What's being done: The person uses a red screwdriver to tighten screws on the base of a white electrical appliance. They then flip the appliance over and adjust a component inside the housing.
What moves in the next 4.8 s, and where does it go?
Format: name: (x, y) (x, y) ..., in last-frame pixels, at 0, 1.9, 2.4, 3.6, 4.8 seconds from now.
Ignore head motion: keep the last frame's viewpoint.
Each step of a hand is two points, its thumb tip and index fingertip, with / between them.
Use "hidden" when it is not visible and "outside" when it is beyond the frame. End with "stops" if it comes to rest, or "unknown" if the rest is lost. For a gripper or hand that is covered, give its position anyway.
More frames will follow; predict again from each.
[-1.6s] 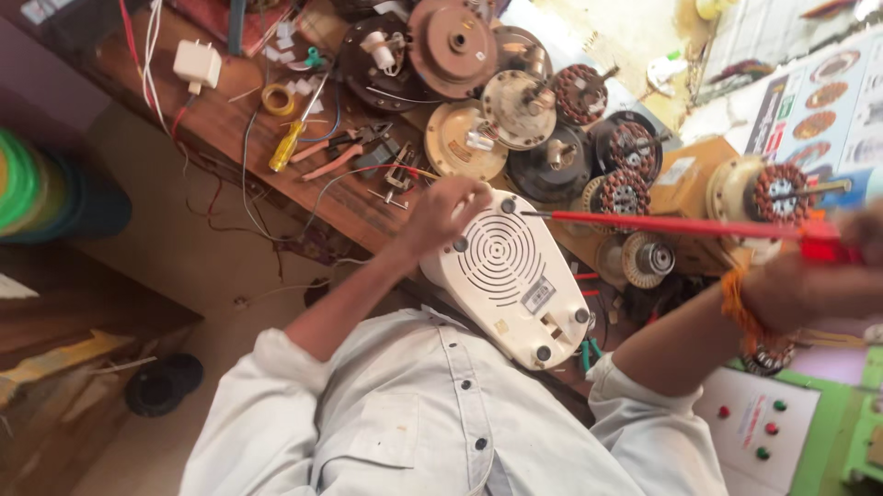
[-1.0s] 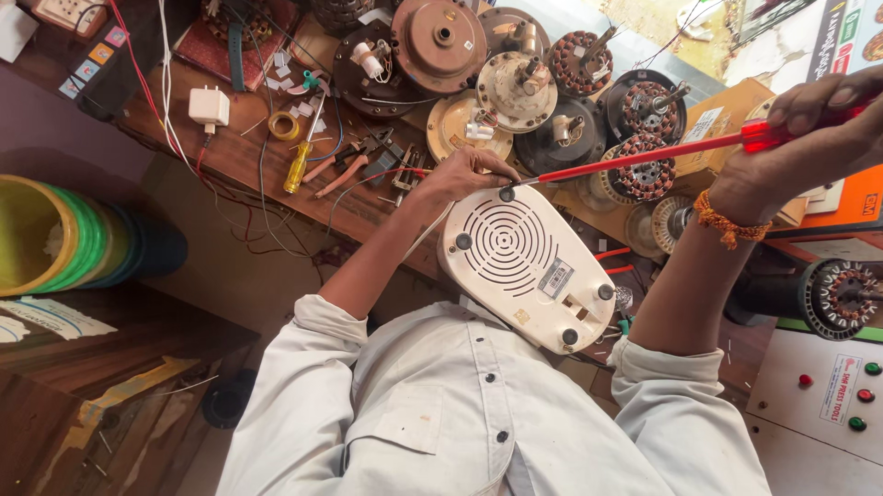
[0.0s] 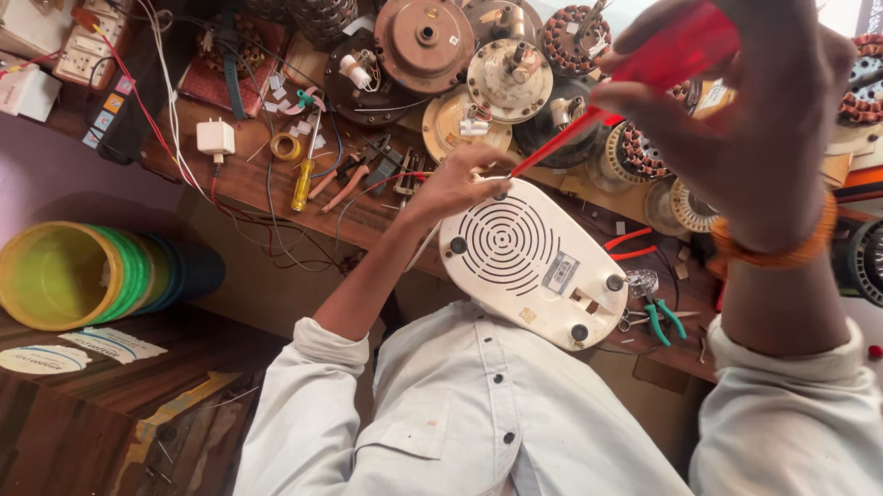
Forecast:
long red screwdriver: (614, 94) (561, 102) (500, 317) (669, 212) (697, 169)
white electrical appliance: (533, 263) (558, 275) (558, 275) (558, 275) (540, 262)
left hand: (511, 185)/(518, 163) (514, 153)/(537, 130) (480, 141)/(507, 143) (494, 187)/(489, 189) (493, 193)/(507, 184)
right hand: (622, 108)/(698, 37) (597, 125)/(605, 21) (541, 273)/(505, 218) (802, 300)/(766, 272) (874, 146)/(803, 146)

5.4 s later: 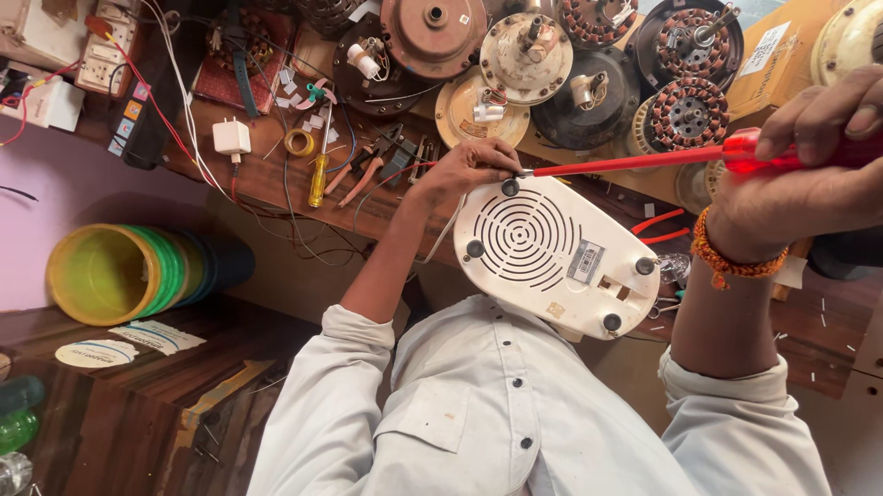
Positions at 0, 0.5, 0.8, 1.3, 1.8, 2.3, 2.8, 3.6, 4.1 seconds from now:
long red screwdriver: (717, 153) (632, 74) (609, 76) (624, 105) (604, 95) (585, 80) (591, 77) (582, 106) (609, 79)
left hand: (508, 182)/(522, 171) (524, 184)/(536, 155) (558, 152)/(549, 139) (569, 156)/(573, 77) (570, 147)/(571, 77) (562, 134)/(558, 53) (557, 131)/(557, 77) (512, 181)/(514, 147) (508, 189)/(505, 154)
right hand: outside/(848, 126) (658, 88)/(710, 30) (563, 79)/outside (630, 74)/(715, 3) (592, 69)/outside (570, 55)/outside (585, 66)/outside (568, 105)/outside (607, 59)/outside

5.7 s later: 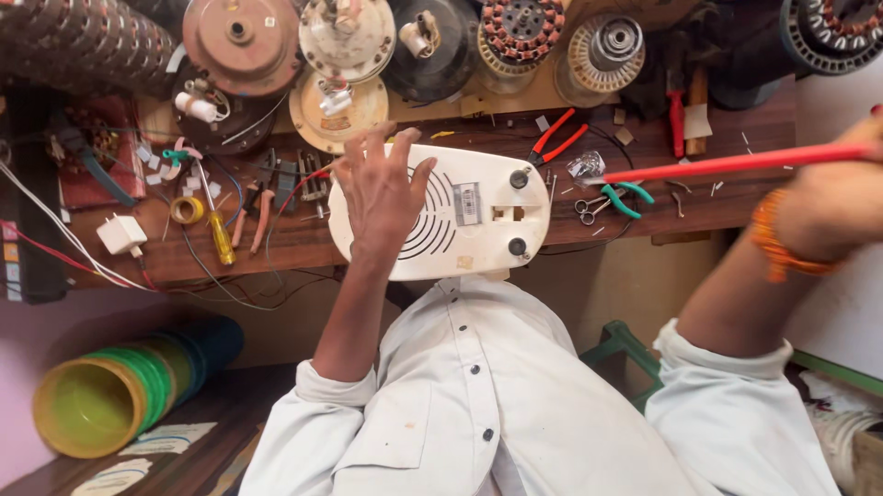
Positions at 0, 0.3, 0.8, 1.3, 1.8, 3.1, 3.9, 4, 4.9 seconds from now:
long red screwdriver: (773, 160) (744, 129) (731, 120) (613, 46) outside outside outside outside outside
left hand: (433, 163)/(414, 132) (527, 188)/(523, 153) (534, 178)/(529, 160) (535, 181)/(530, 148) (524, 152)/(516, 127) (492, 148)/(487, 123) (461, 141)/(466, 127) (462, 141)/(466, 128) (470, 139)/(475, 127)
right hand: outside outside/(840, 116) outside/(826, 74) (623, 60)/outside (689, 11)/outside (621, 3)/outside (603, 5)/outside (602, 5)/outside outside

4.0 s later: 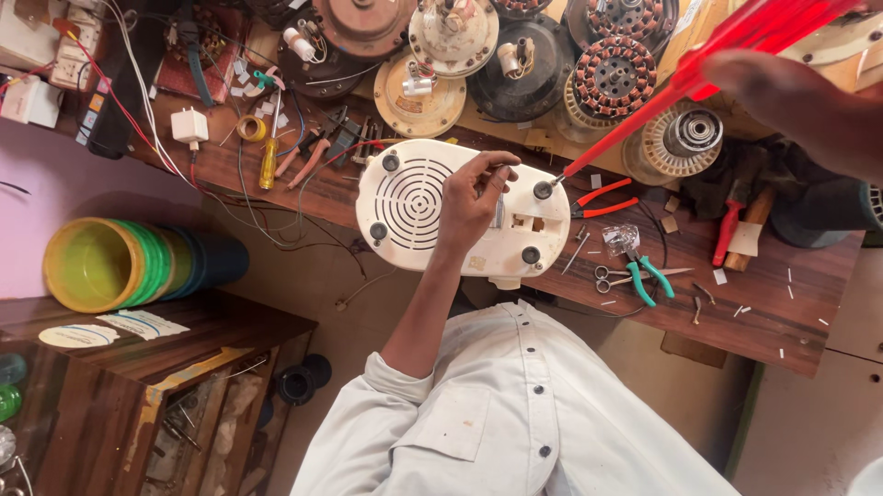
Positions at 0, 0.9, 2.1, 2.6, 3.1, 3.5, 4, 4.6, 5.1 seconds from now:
long red screwdriver: (687, 83) (708, 72) (684, 85) (676, 84) (666, 78) (679, 95) (686, 106) (670, 109) (655, 105)
left hand: (507, 170)/(516, 160) (514, 171)/(524, 162) (543, 213)/(547, 184) (539, 208)/(544, 183) (538, 200)/(540, 178) (551, 214)/(552, 182) (551, 205)/(555, 178) (546, 199)/(550, 171) (539, 202)/(543, 174)
right hand: (671, 94)/(707, 37) (671, 79)/(705, 25) (706, 93)/(758, 12) (661, 66)/outside (661, 85)/outside (707, 108)/(727, 7) (729, 106)/(749, 35) (700, 103)/(713, 39) (691, 106)/(737, 46)

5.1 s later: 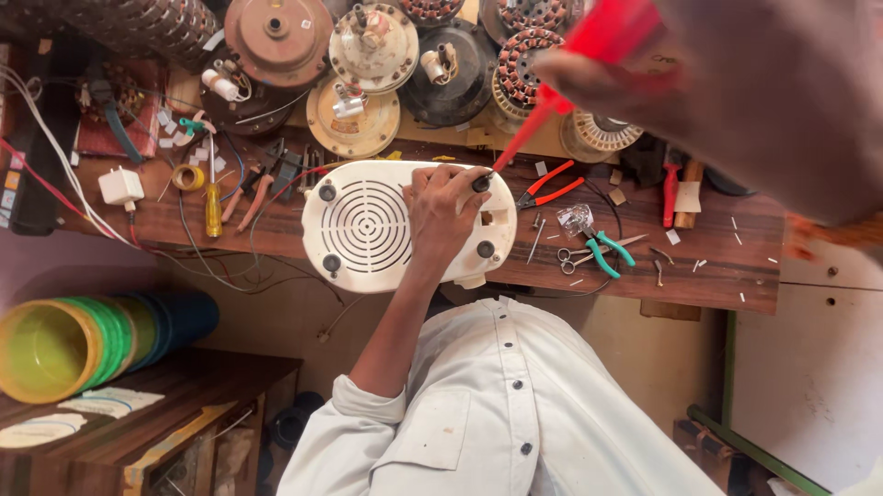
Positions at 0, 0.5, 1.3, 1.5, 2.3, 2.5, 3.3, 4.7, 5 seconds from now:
long red screwdriver: (559, 94) (553, 82) (534, 123) (502, 118) (528, 52) (520, 52) (510, 80) (490, 65) (495, 64)
left hand: (487, 199)/(485, 171) (489, 192)/(484, 166) (480, 193)/(476, 167) (476, 203)/(469, 184) (476, 192)/(469, 169) (477, 193)/(470, 170) (480, 194)/(473, 171) stops
right hand: (589, 90)/(618, 28) (573, 99)/outside (499, 152)/(428, 73) (477, 144)/(421, 62) (522, 90)/outside (510, 84)/outside (521, 106)/(472, 13) (504, 81)/outside (505, 82)/outside

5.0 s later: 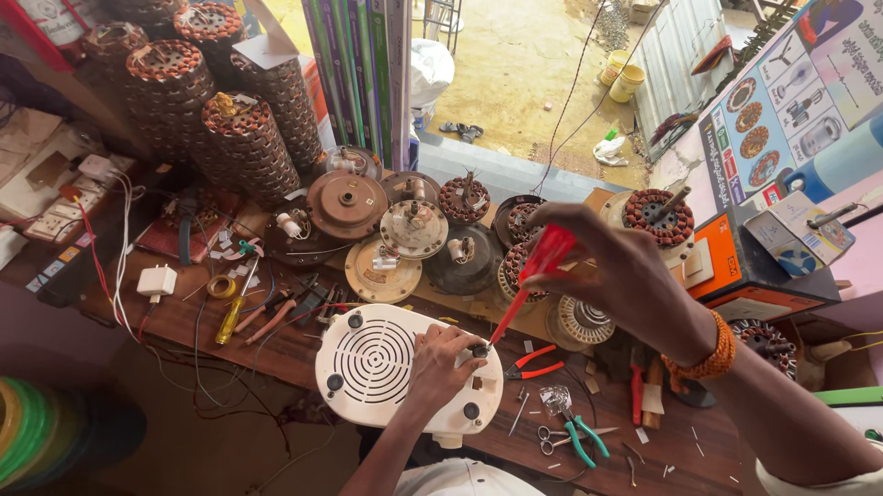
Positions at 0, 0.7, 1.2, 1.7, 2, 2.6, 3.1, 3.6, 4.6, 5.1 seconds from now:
long red screwdriver: (530, 280) (527, 293) (530, 292) (527, 286) (528, 297) (530, 283) (530, 284) (542, 284) (756, 430) (753, 436)
left hand: (485, 365)/(482, 346) (485, 362)/(482, 343) (485, 362)/(482, 343) (483, 359)/(480, 341) (483, 358)/(479, 339) (482, 359)/(478, 341) (482, 358)/(478, 339) (481, 357)/(477, 338) (476, 437)/(473, 402) (495, 404)/(485, 388)
right hand: (534, 291)/(529, 223) (541, 302)/(526, 241) (540, 303)/(532, 237) (533, 293)/(530, 221) (542, 305)/(528, 244) (530, 288)/(535, 215) (542, 288)/(540, 226) (541, 287)/(560, 219) (864, 420)/(808, 401) (858, 425)/(823, 402)

